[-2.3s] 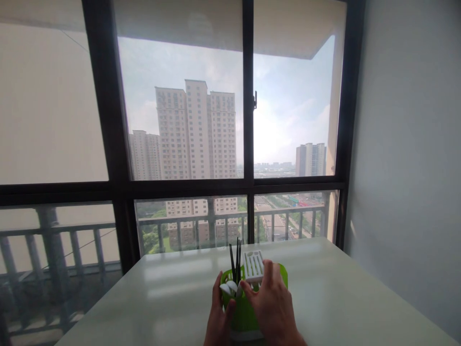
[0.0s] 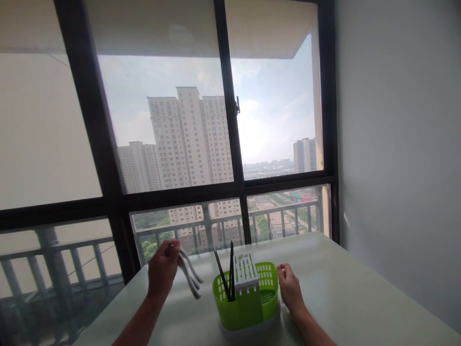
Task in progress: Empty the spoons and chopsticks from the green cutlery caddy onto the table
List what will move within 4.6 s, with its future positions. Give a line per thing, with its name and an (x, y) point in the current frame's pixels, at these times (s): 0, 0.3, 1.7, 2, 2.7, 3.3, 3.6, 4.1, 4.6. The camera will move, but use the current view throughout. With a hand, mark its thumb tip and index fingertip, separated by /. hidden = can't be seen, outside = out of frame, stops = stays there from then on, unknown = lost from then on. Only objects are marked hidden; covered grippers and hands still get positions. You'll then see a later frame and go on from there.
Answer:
bunch of white spoons: (189, 273) hidden (139, 341) stops
bunch of black chopsticks: (227, 276) (227, 276) (227, 276) (233, 271) (147, 263) (111, 336) outside (129, 326) (129, 326)

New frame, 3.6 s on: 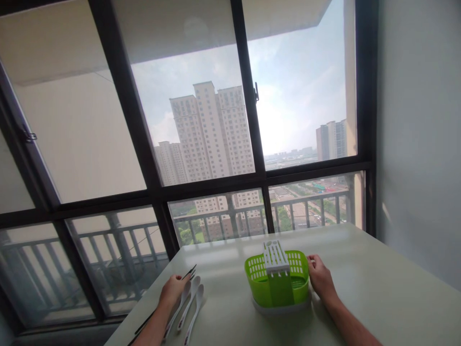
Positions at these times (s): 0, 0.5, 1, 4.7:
bunch of black chopsticks: (164, 303) (179, 292) stops
left hand: (189, 273)/(183, 280) (179, 273)/(178, 276) (252, 262)/(246, 245) unknown
right hand: (307, 258)/(305, 262) (306, 256)/(305, 260) (309, 254)/(306, 259) (298, 264)/(306, 283)

